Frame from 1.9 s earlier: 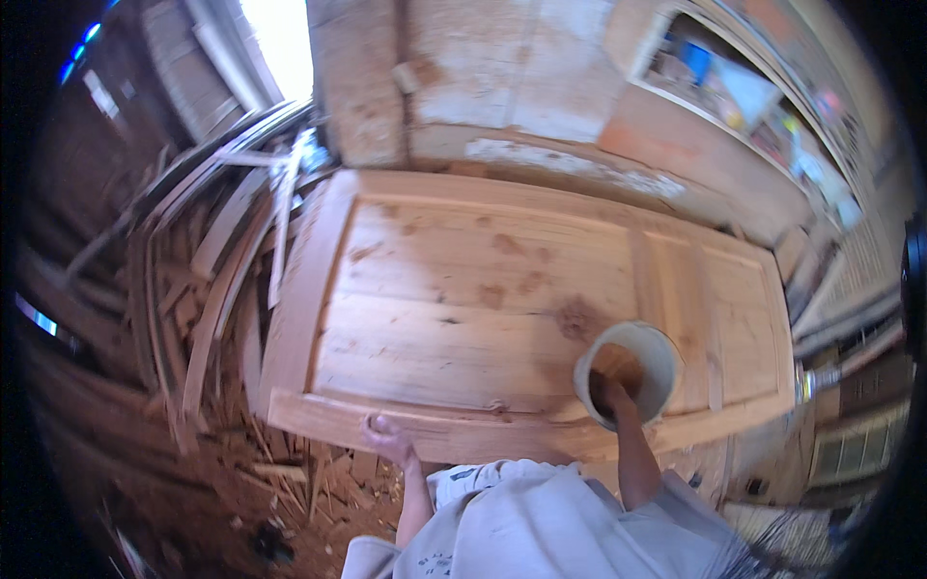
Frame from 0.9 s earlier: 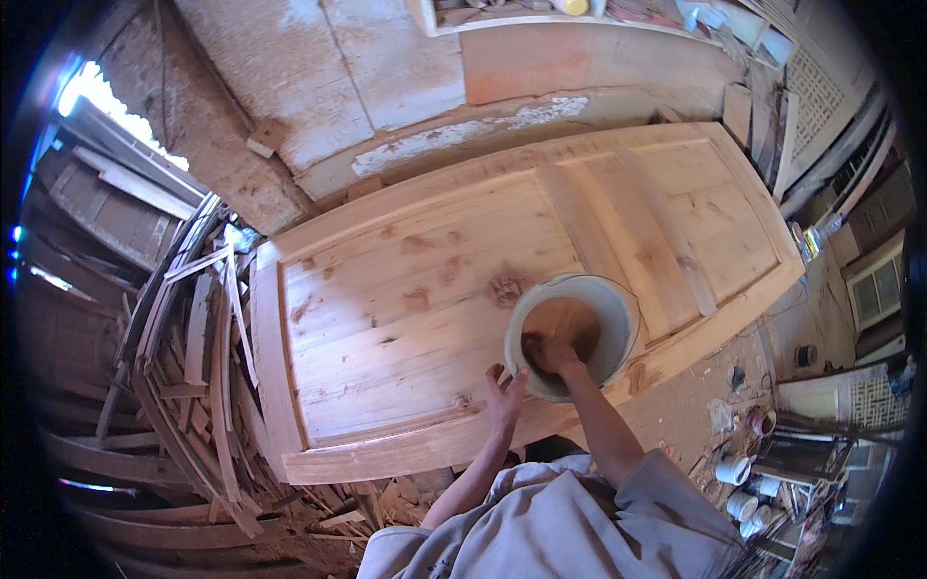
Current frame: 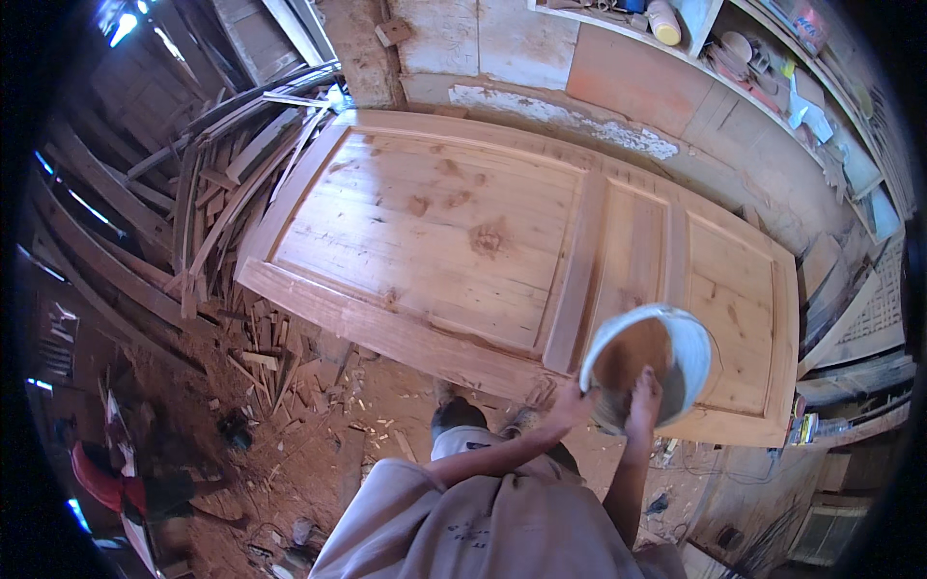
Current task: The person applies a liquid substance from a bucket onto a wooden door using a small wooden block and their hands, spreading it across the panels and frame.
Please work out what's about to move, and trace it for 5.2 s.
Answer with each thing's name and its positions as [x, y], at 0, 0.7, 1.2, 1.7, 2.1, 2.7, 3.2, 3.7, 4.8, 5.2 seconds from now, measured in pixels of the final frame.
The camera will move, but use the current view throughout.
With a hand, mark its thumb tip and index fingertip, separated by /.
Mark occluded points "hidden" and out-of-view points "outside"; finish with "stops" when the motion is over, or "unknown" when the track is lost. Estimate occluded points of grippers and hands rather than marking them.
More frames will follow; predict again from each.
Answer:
pale plastic bucket: [645, 369] [663, 387] [634, 354] [625, 334] stops
left hand: [596, 388]/[594, 380] [620, 405]/[613, 384] [603, 381]/[583, 358] [521, 345]/[525, 338] [293, 378]/[300, 375] [309, 388]/[318, 386] [312, 394]/[320, 392] [363, 395]/[368, 399] [522, 425]/[522, 417] [627, 423]/[632, 420]
right hand: [646, 370]/[638, 373] [655, 411]/[665, 399] [667, 370]/[657, 378] [612, 284]/[612, 305] [427, 207]/[427, 220] [408, 183]/[407, 192] [450, 195]/[452, 204] [528, 363]/[526, 382] [655, 521]/[643, 532] [705, 481]/[697, 495]

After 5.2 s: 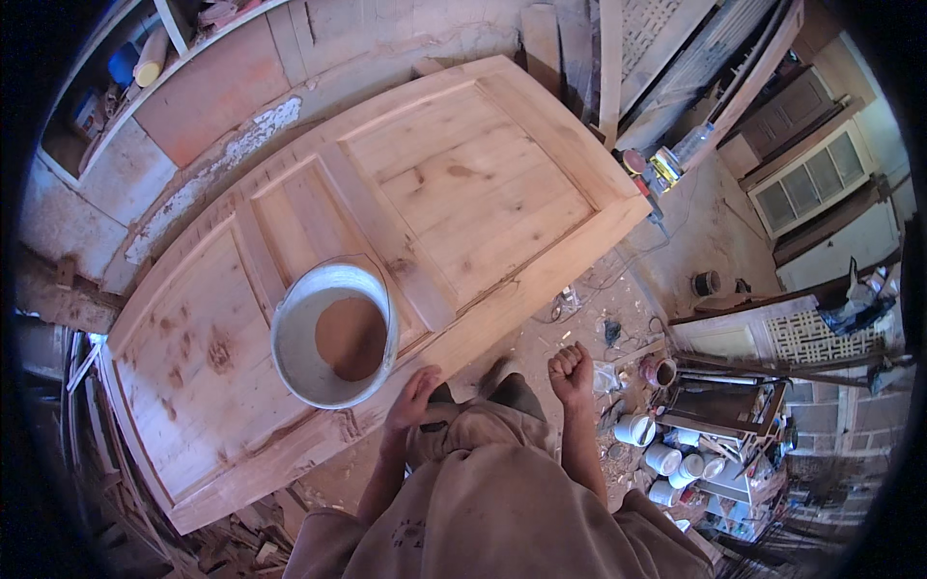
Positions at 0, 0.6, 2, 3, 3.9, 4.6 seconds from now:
left hand: [433, 382]/[439, 371] [452, 387]/[452, 382] [505, 411]/[505, 410] [475, 395]/[478, 393] [460, 395]/[466, 385] [478, 395]/[480, 398]
right hand: [577, 342]/[582, 362] [529, 194]/[526, 201] [429, 198]/[445, 204] [454, 202]/[472, 211] [553, 204]/[566, 217] [472, 86]/[479, 92]

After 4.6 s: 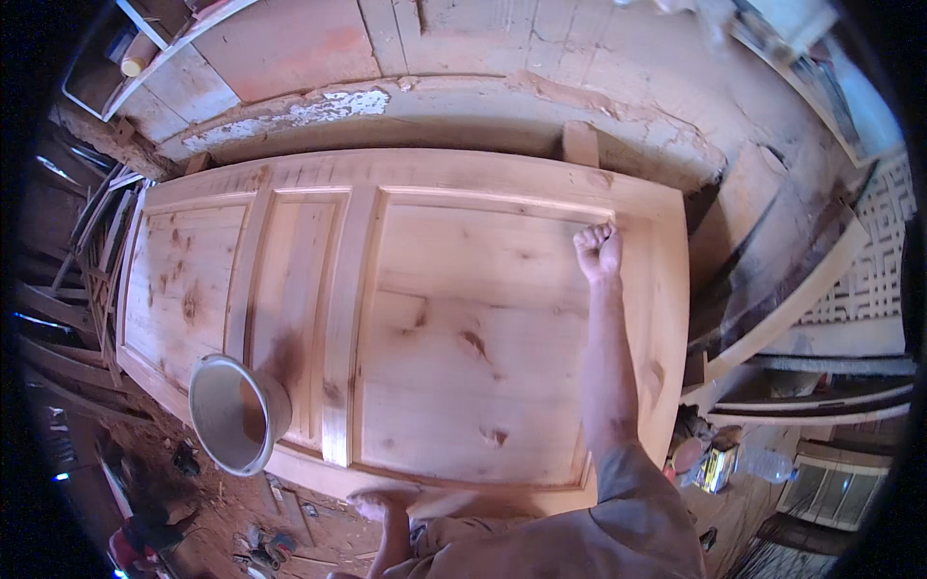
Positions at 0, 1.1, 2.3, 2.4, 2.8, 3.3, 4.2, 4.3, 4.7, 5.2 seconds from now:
pale plastic bucket: [237, 414] [237, 414] [237, 414] [237, 414] [237, 414] [254, 379] [449, 512] [436, 513] [436, 532] [458, 501]
left hand: [348, 488]/[356, 486] [359, 475]/[372, 473] [286, 487]/[296, 485] [285, 486]/[294, 484] [314, 503]/[324, 502] [293, 509]/[300, 509] [307, 471]/[314, 472] [316, 478]/[322, 480] [310, 473]/[316, 475] [315, 458]/[322, 460]
right hand: [623, 225]/[622, 242] [583, 421]/[586, 438] [251, 396]/[252, 374] [241, 407]/[248, 387] [211, 443]/[200, 419] [270, 425]/[269, 417] [425, 538]/[426, 532] [416, 541]/[419, 534] [445, 560]/[479, 566] [465, 538]/[474, 522]

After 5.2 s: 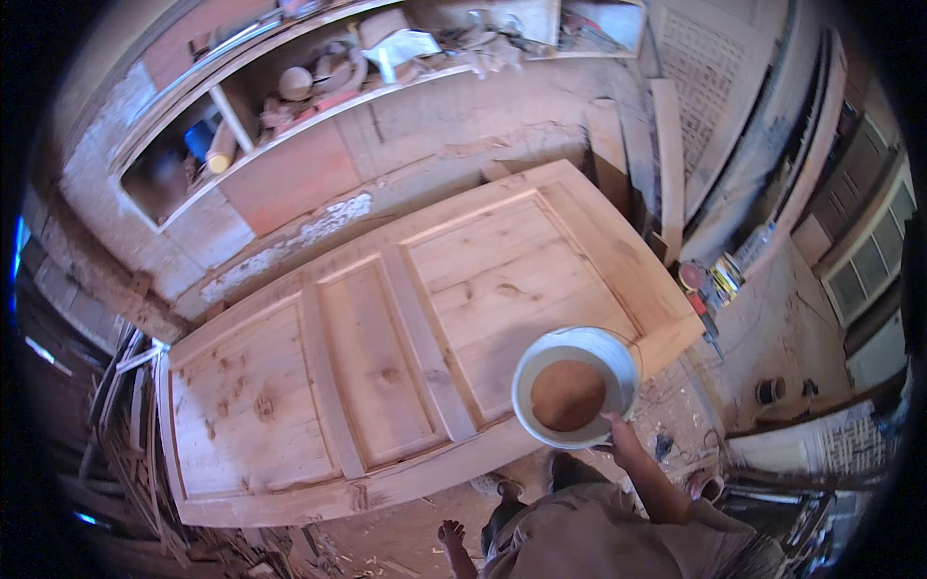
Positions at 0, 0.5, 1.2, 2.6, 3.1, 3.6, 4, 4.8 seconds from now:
pale plastic bucket: [574, 388] [567, 393] [589, 262] [585, 195] stops
small flat wooden block: hidden hidden hidden hidden hidden [316, 100] [446, 460] [574, 432]
left hand: [443, 521]/[449, 521] [469, 539]/[476, 537] [539, 520]/[544, 516] [515, 481]/[525, 476] outside/[474, 572] [458, 528]/[468, 526] [437, 508]/[457, 489] [543, 446]/[562, 428]
right hand: [605, 416]/[601, 413] [609, 398]/[599, 399] [624, 284]/[624, 286] [426, 174]/[405, 191] [282, 89]/[277, 101] [362, 117]/[351, 124] [495, 424]/[496, 447] [612, 435]/[595, 411]

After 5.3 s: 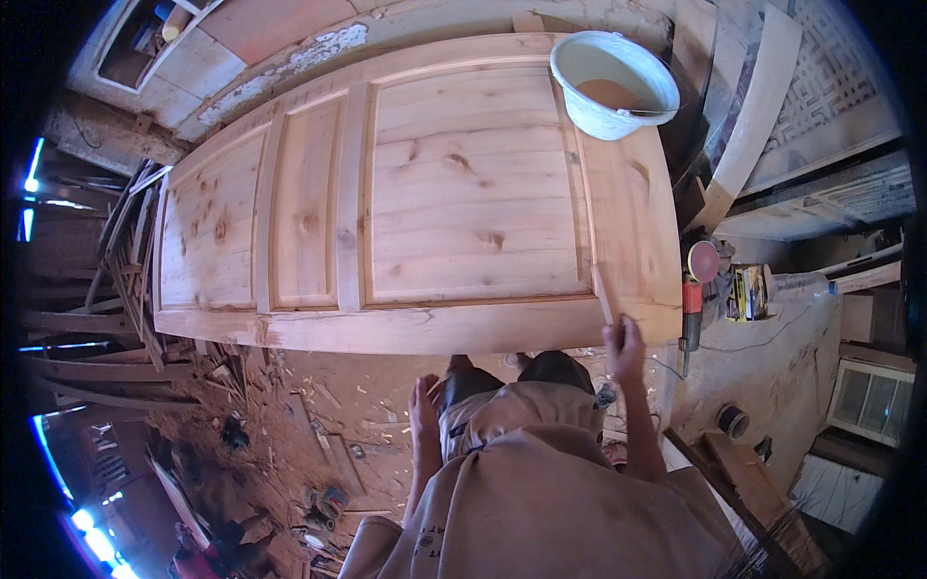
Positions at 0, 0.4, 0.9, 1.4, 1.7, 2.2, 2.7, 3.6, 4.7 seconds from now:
small flat wooden block: [607, 301] [627, 303] [588, 329] [512, 320] [503, 302] [518, 287] [587, 257] [657, 175] [638, 185]
left hand: [417, 381]/[432, 375] [396, 344]/[381, 334] [412, 333]/[394, 313] [414, 333]/[401, 317] [413, 332]/[403, 315] [412, 331]/[403, 314] [454, 337]/[431, 317] [462, 350]/[437, 335] [467, 387]/[459, 384]
right hand: [607, 330]/[619, 317] [626, 333]/[637, 322] [586, 361]/[599, 341] [507, 343]/[522, 326] [500, 329]/[512, 307] [526, 307]/[533, 285] [592, 284]/[600, 266] [657, 198]/[664, 180] [639, 213]/[642, 191]

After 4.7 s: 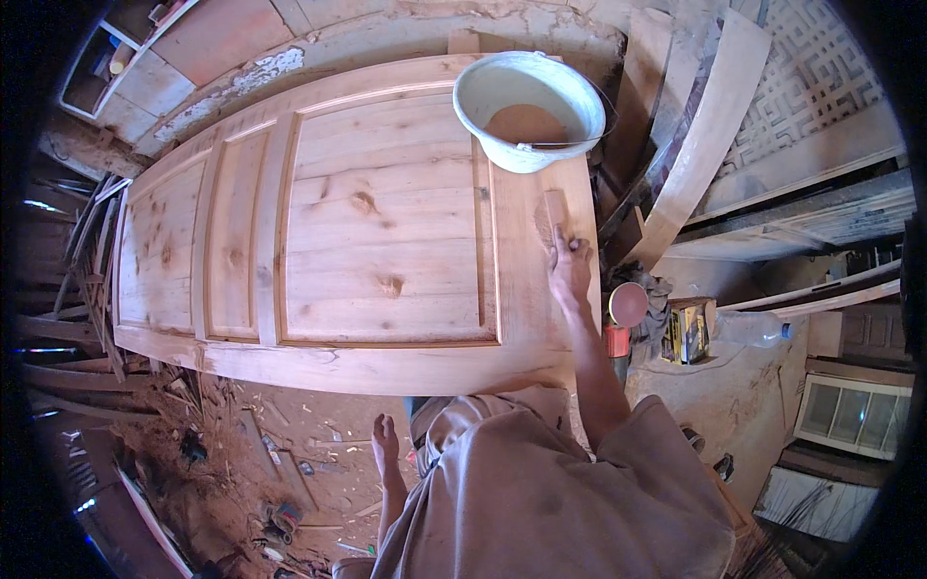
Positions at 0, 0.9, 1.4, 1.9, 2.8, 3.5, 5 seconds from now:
small flat wooden block: [558, 220] [546, 207] [558, 206] [579, 218] [571, 211] [575, 201] [548, 204]
right hand: [557, 251]/[562, 227] [560, 240]/[556, 215] [560, 236]/[560, 211] [576, 245]/[578, 218] [574, 241]/[573, 215] [576, 234]/[575, 210] [559, 230]/[558, 208]

